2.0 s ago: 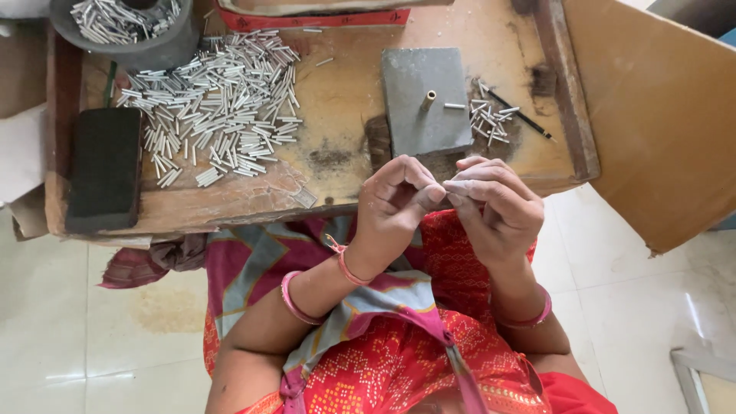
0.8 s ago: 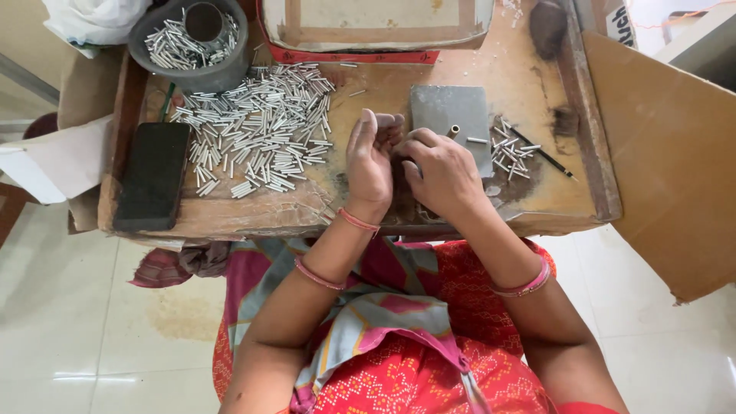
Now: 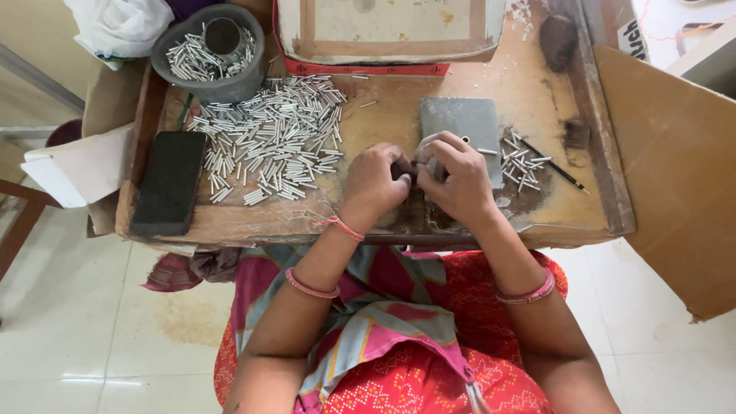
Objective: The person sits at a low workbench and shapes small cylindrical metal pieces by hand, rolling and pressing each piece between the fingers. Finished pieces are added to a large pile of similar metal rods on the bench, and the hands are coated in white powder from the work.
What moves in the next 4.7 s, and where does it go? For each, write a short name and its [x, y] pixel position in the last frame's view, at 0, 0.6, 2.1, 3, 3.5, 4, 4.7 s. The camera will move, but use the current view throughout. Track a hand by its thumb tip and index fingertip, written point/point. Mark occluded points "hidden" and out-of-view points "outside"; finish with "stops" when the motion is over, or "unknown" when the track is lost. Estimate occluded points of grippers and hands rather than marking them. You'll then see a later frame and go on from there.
small silver metal tube: [368, 103] [368, 103] hidden [453, 240] [447, 246] stops
left hand: [406, 177]/[402, 168] [427, 185]/[431, 182] [436, 219]/[440, 211] [443, 245]/[442, 242] [443, 251]/[435, 246] [439, 247]/[431, 243] [446, 245]/[435, 248]
right hand: [422, 167]/[423, 159] [449, 222]/[443, 221] [460, 214]/[455, 214] [472, 246]/[472, 239] [467, 249]/[463, 243] [445, 246]/[449, 229] [455, 247]/[459, 240]

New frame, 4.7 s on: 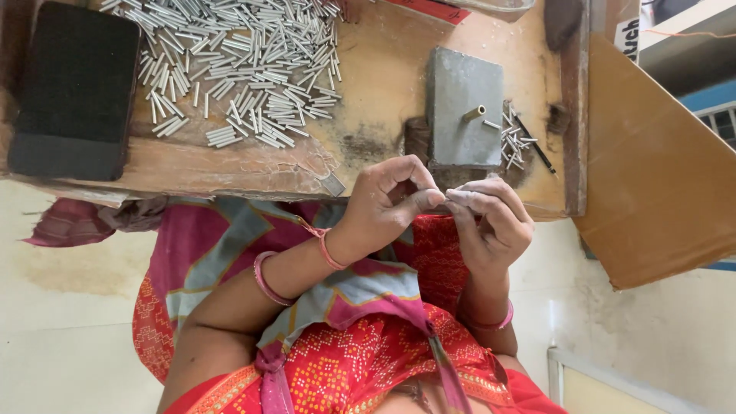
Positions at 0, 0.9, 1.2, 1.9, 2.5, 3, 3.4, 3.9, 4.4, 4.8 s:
left hand: [440, 197]/[428, 199] [444, 201]/[429, 200] [448, 190]/[437, 193] [432, 120]/[425, 110] [396, 144]/[402, 124] [418, 159]/[425, 133] [438, 172]/[435, 169] [334, 134]/[348, 104] [338, 127]/[350, 102] [428, 180]/[438, 170]
right hand: [449, 200]/[457, 193] [449, 200]/[459, 202] [456, 188]/[463, 190] [450, 141]/[452, 131] [413, 143]/[414, 132] [442, 153]/[440, 151] [439, 188]/[445, 169] [434, 188]/[438, 184] [439, 187]/[442, 181] [451, 181]/[447, 180]

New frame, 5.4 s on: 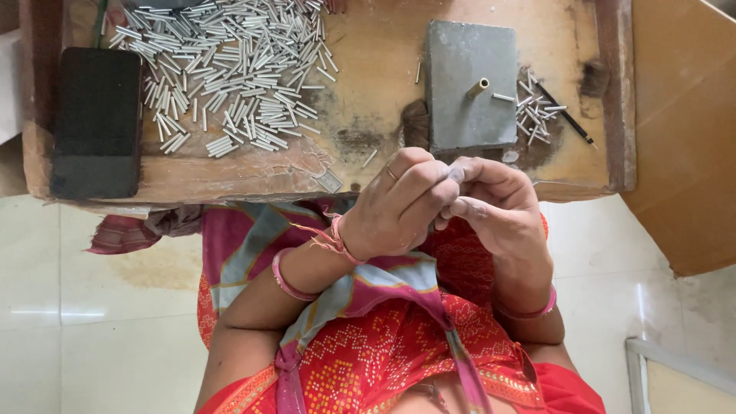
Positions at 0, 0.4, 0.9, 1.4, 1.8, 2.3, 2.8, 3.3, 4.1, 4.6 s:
small silver metal tube: hidden [448, 182] [450, 194] [447, 193] [457, 201] [470, 212] [471, 209] hidden hidden hidden
left hand: [448, 205]/[456, 180] [440, 191]/[435, 186] [445, 200]/[434, 195] [443, 200]/[434, 194] [448, 205]/[439, 197] [462, 212]/[451, 213] [466, 212]/[454, 213] [466, 194]/[430, 110] [406, 87]/[429, 72] [392, 132]/[399, 120]
right hand: [463, 202]/[457, 181] [478, 200]/[481, 192] [474, 198]/[472, 194] [461, 200]/[463, 194] [473, 205]/[476, 197] [471, 214]/[482, 211] [475, 209]/[484, 207] [486, 148]/[487, 143] [436, 135]/[432, 124] [416, 138]/[416, 127]

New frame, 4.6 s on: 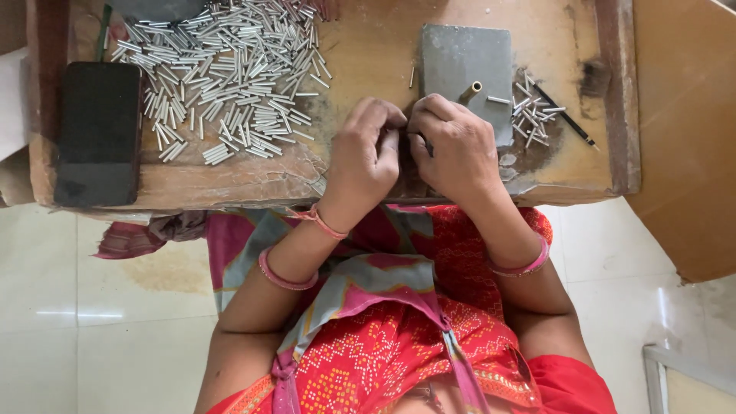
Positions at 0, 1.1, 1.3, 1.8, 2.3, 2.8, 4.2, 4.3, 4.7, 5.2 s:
left hand: [390, 132]/[397, 120] [343, 113]/[348, 81] [423, 194]/[437, 156] [431, 186]/[427, 186] [390, 186]/[412, 177] [402, 170]/[401, 164] unknown
right hand: [415, 138]/[415, 127] [460, 153]/[459, 147] [446, 177]/[444, 173] [428, 201]/[434, 186] [461, 173]/[459, 168] [460, 169]/[462, 163] [471, 167]/[476, 169] [471, 172]/[476, 172] [465, 178]/[471, 176] [474, 171]/[481, 176]

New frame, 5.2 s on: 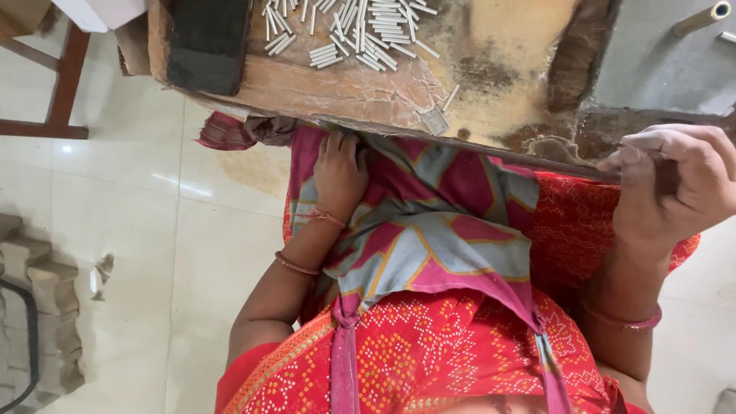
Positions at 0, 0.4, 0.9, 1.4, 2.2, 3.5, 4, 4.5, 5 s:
small silver metal tube: [451, 97] [451, 97] [451, 97] [451, 97] hidden [613, 160] [612, 166] stops
left hand: [363, 151]/[357, 142] [379, 182]/[380, 179] [506, 166]/[526, 154] [539, 113]/[564, 88] [495, 103]/[518, 81] [594, 169]/[591, 157] [592, 171]/[586, 157] [597, 180]/[592, 167] [594, 175]/[593, 168]
right hand: [637, 145]/[645, 153] [637, 142]/[647, 149] [623, 145]/[631, 146] [612, 154]/[624, 150] [614, 143]/[631, 141] [634, 179]/[640, 171] [627, 176]/[637, 169] [633, 182]/[640, 173] [625, 180]/[637, 170]

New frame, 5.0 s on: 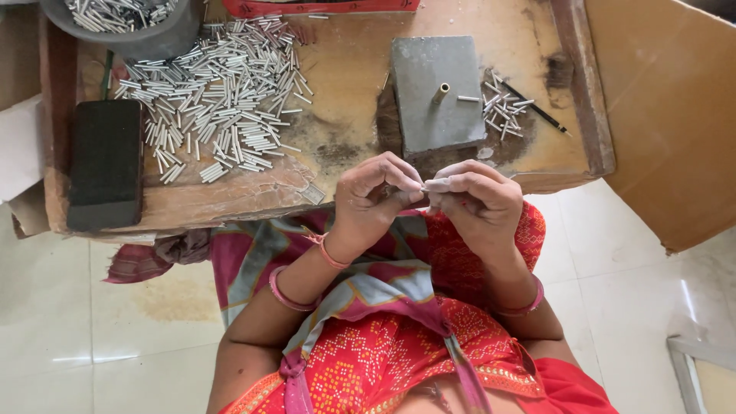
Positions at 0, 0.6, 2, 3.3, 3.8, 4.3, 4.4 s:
left hand: [419, 194]/[414, 190] [422, 192]/[418, 193] [434, 185]/[419, 185] [363, 77]/[372, 70] [385, 99]/[384, 91] [382, 51]/[387, 46] [368, 47]/[377, 48]
right hand: [438, 191]/[437, 183] [438, 192]/[439, 175] [440, 180]/[445, 179] [506, 112]/[509, 104] [505, 116]/[508, 112] [382, 156]/[377, 137] [382, 146]/[375, 132]

